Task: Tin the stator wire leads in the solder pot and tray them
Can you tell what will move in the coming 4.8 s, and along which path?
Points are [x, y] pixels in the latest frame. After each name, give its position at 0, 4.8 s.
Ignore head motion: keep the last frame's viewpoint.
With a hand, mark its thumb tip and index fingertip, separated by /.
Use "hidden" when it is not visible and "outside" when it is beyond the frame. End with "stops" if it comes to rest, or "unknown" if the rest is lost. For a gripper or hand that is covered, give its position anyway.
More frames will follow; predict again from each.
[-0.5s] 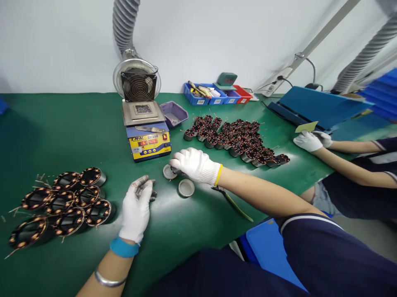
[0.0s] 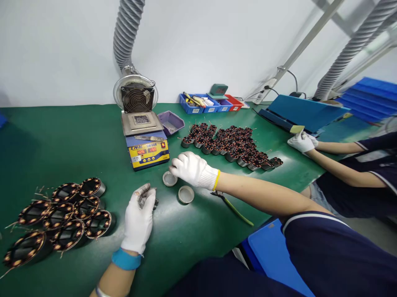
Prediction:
left hand: [154, 187]/[149, 184] [154, 198]/[165, 194]
right hand: [174, 169]/[175, 170] [178, 220]/[178, 215]

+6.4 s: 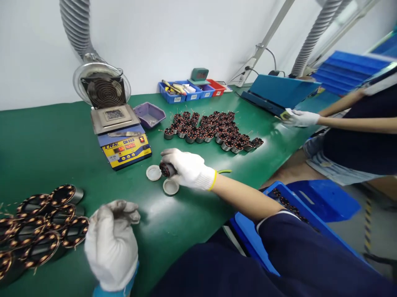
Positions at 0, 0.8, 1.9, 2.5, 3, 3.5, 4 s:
copper-wound stator: [167, 169] [154, 166] [102, 93] [241, 151] outside outside outside
left hand: [110, 199]/[122, 203] [129, 185]/[134, 188] [144, 182]/[145, 182] [143, 182]/[142, 180] unknown
right hand: [169, 176]/[161, 161] [158, 163]/[160, 164] [107, 100]/[114, 90] [212, 150]/[208, 146] [353, 278]/[354, 282] outside [220, 160]/[222, 139]

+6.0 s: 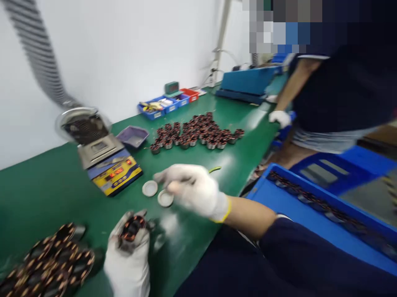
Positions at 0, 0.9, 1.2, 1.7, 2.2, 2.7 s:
copper-wound stator: [132, 231] [159, 210] [160, 185] [151, 182] [146, 175] [84, 135]
right hand: [161, 195]/[154, 200] [163, 211]/[150, 205] [160, 189]/[152, 177] [157, 186]/[149, 177] [143, 175]/[146, 174] [85, 135]/[89, 138]

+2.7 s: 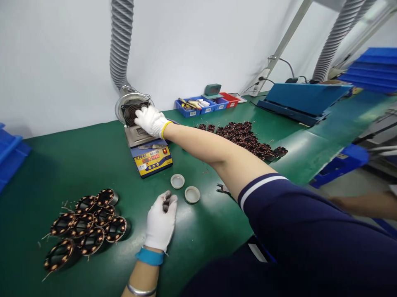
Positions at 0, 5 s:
left hand: [174, 196]/[171, 192] [164, 214]/[144, 193]

